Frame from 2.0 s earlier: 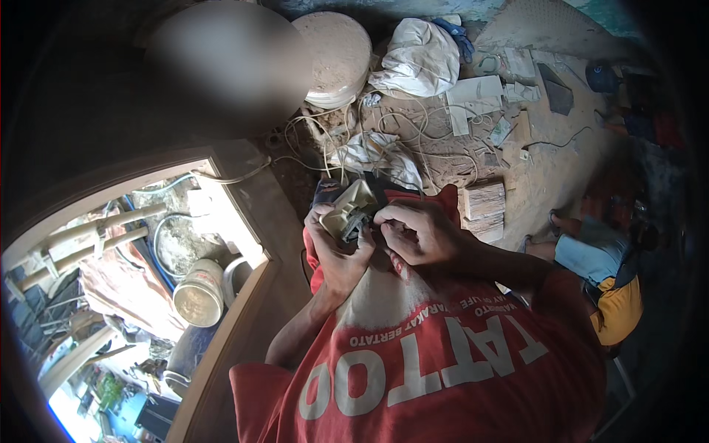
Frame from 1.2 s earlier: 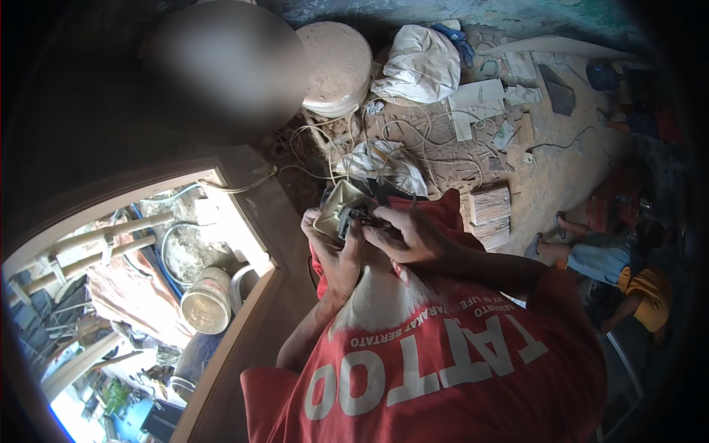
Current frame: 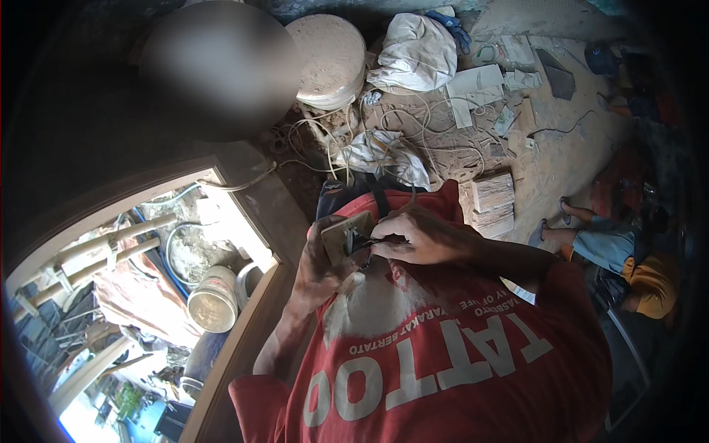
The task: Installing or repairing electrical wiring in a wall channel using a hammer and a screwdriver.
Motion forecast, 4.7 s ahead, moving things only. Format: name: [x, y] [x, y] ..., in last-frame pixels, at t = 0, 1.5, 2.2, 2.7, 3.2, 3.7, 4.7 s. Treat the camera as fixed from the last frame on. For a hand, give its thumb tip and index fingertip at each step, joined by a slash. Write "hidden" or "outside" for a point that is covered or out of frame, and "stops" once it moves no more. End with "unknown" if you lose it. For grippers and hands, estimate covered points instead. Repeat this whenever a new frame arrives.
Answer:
cream square electrical socket: [347, 237] [374, 242] [318, 213] [321, 201] [314, 194] [318, 179] [321, 184]
black electrical tape strip: [352, 241] [380, 248] [324, 209] [334, 193] [324, 185] [338, 173] [353, 192]
long white cable: [419, 183] [466, 186] [435, 139] stops
left hand: [365, 255]/[345, 222] [388, 261]/[367, 234] [299, 220]/[309, 195] [317, 200]/[328, 181] [278, 181]/[305, 155] [303, 169]/[319, 149] [302, 173]/[327, 163]
right hand: [377, 252]/[390, 247] [420, 262]/[425, 252] [461, 107]/[459, 105] [341, 183]/[356, 171] [346, 209]/[358, 198] [355, 156]/[350, 167] [397, 226]/[404, 222]

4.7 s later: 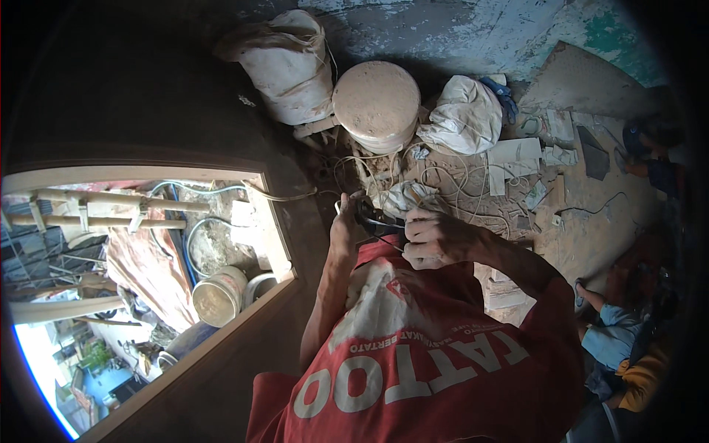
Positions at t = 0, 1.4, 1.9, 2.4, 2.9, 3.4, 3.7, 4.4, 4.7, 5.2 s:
cream square electrical socket: [357, 210] [320, 213] [347, 197] [360, 210] [354, 199] [324, 223] [328, 223] [387, 163] [394, 111] [375, 87]
black electrical tape strip: [382, 225] [404, 195] [369, 210] [368, 204] [353, 188] [441, 170] [434, 175] stops
left hand: [343, 196]/[366, 195] [286, 205]/[325, 186] [321, 192]/[346, 176] [363, 209]/[354, 190] [350, 203]/[355, 188] [288, 206]/[331, 196] [292, 206]/[340, 194] [346, 237]/[348, 230] [323, 266]/[320, 265] [323, 238]/[318, 235]
right hand: [413, 260]/[420, 257] [428, 165]/[419, 167] [384, 221]/[378, 197] [384, 189]/[388, 189] [377, 161]/[370, 171] [458, 142]/[450, 142] [477, 163]/[483, 157] [406, 161]/[407, 162] [411, 110]/[411, 116] [417, 117]/[422, 113]

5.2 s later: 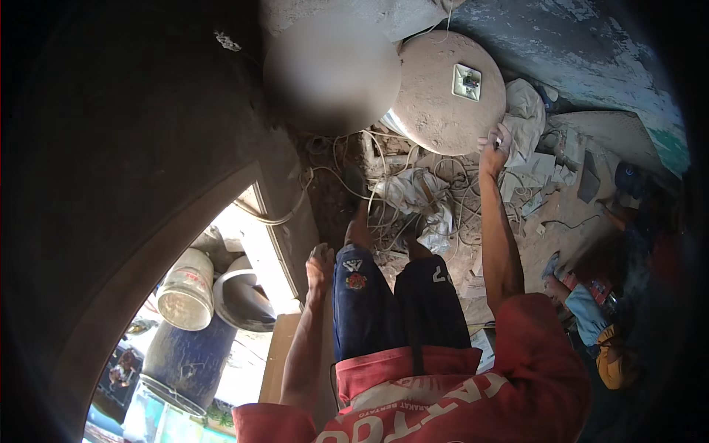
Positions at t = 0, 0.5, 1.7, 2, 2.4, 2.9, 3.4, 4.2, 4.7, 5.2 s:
white cord with black plug: [295, 208] [331, 211] [401, 400] [373, 424] [358, 441] outside [359, 440] [370, 437] [383, 434] outside
left hand: [331, 250]/[322, 242] [321, 222]/[316, 220] [382, 314]/[368, 315] [371, 331]/[354, 330] [359, 342]/[343, 342] [356, 343]/[338, 346] [358, 341]/[339, 344] [362, 334]/[357, 333] [373, 337]/[379, 324] [372, 345]/[375, 332]
right hand: [489, 131]/[493, 125] [426, 248]/[429, 241] [401, 315]/[394, 330] [394, 324]/[377, 339] [393, 336]/[366, 348] [389, 343]/[365, 357] [389, 337]/[365, 353] [399, 332]/[374, 350] [411, 327]/[384, 343] [407, 341]/[385, 355]

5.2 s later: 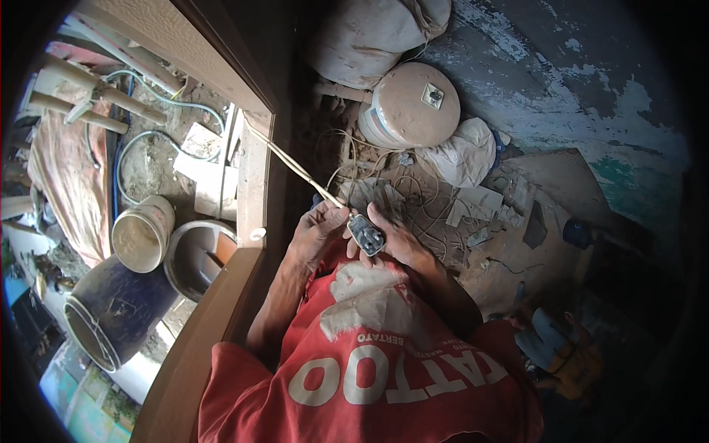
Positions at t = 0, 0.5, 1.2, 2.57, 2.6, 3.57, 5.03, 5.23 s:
white cord with black plug: [364, 233] [365, 233] [359, 229] [366, 226] [366, 226] [172, 191] [275, 154] [276, 158]
left hand: [345, 212]/[347, 208] [345, 210]/[349, 207] [340, 203]/[344, 202] [346, 202]/[345, 206] [346, 201]/[345, 205] [148, 196]/[168, 176] [165, 2]/[139, 13] [162, 24]/[139, 36]
right hand: [376, 204]/[351, 239] [375, 201]/[350, 236] [374, 196]/[343, 235] [373, 197]/[351, 236] [373, 198]/[350, 235] [375, 226]/[375, 214] [257, 195]/[258, 185] [287, 158]/[292, 153]

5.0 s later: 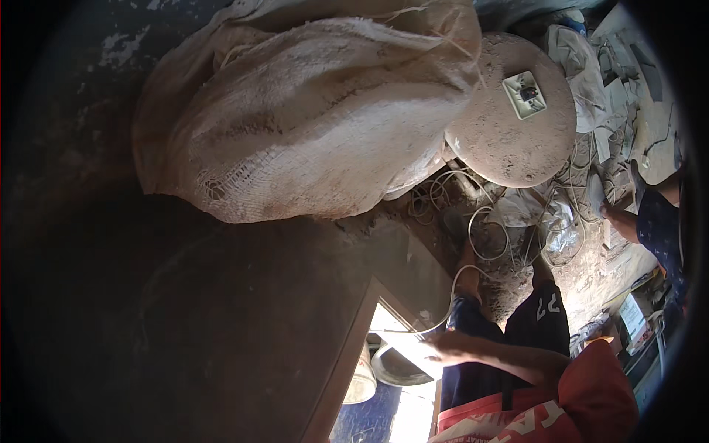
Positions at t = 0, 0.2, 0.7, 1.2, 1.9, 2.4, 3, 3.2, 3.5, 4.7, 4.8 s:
white cord with black plug: [415, 331] [425, 330] [433, 330] [443, 324] [449, 317] [450, 314] [397, 364] [518, 287] [553, 254] [444, 258] [444, 258]
left hand: [185, 371]/[181, 368] [205, 359]/[202, 359] [236, 336]/[234, 336] [268, 318]/[268, 317] [286, 317]/[286, 315] [294, 314]/[295, 311] [385, 385]/[381, 376] [509, 319]/[510, 314] [573, 292]/[565, 278] [558, 355]/[552, 355] [544, 337]/[540, 336]
right hand: [426, 359]/[420, 342] [427, 298]/[427, 281] [433, 289]/[433, 279] [457, 282]/[458, 274] [466, 283]/[467, 277] [477, 268]/[480, 266] [488, 275]/[488, 273] [526, 254]/[508, 274] [545, 280]/[543, 275] [567, 198]/[568, 192] [563, 199]/[562, 196]

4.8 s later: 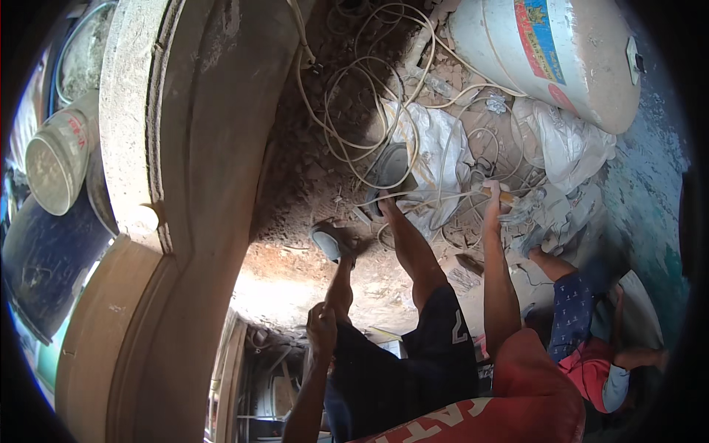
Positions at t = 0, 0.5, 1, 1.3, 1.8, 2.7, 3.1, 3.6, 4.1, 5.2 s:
wooden-handled claw hammer: [504, 196] [476, 261] [448, 241] [442, 259] [467, 326] hidden hidden hidden hidden outside
dark metal chisel: hidden hidden hidden hidden hidden [281, 372] [237, 362] [194, 348] [176, 337] [63, 337]
left hand: [330, 310]/[323, 303] [343, 132]/[346, 127] [343, 150]/[331, 133] [334, 182]/[315, 183] [317, 180]/[318, 182] [280, 370]/[289, 368] [252, 348]/[258, 345] [190, 344]/[198, 345] [178, 338]/[184, 334] [69, 348]/[59, 327]
right hand: [492, 185]/[491, 182] [452, 265]/[452, 276] [436, 248]/[436, 265] [437, 254]/[432, 269] [468, 319]/[459, 330] [389, 250]/[395, 247] [310, 309]/[316, 309] [269, 333]/[277, 331] [233, 339]/[242, 338] [112, 433]/[114, 429]

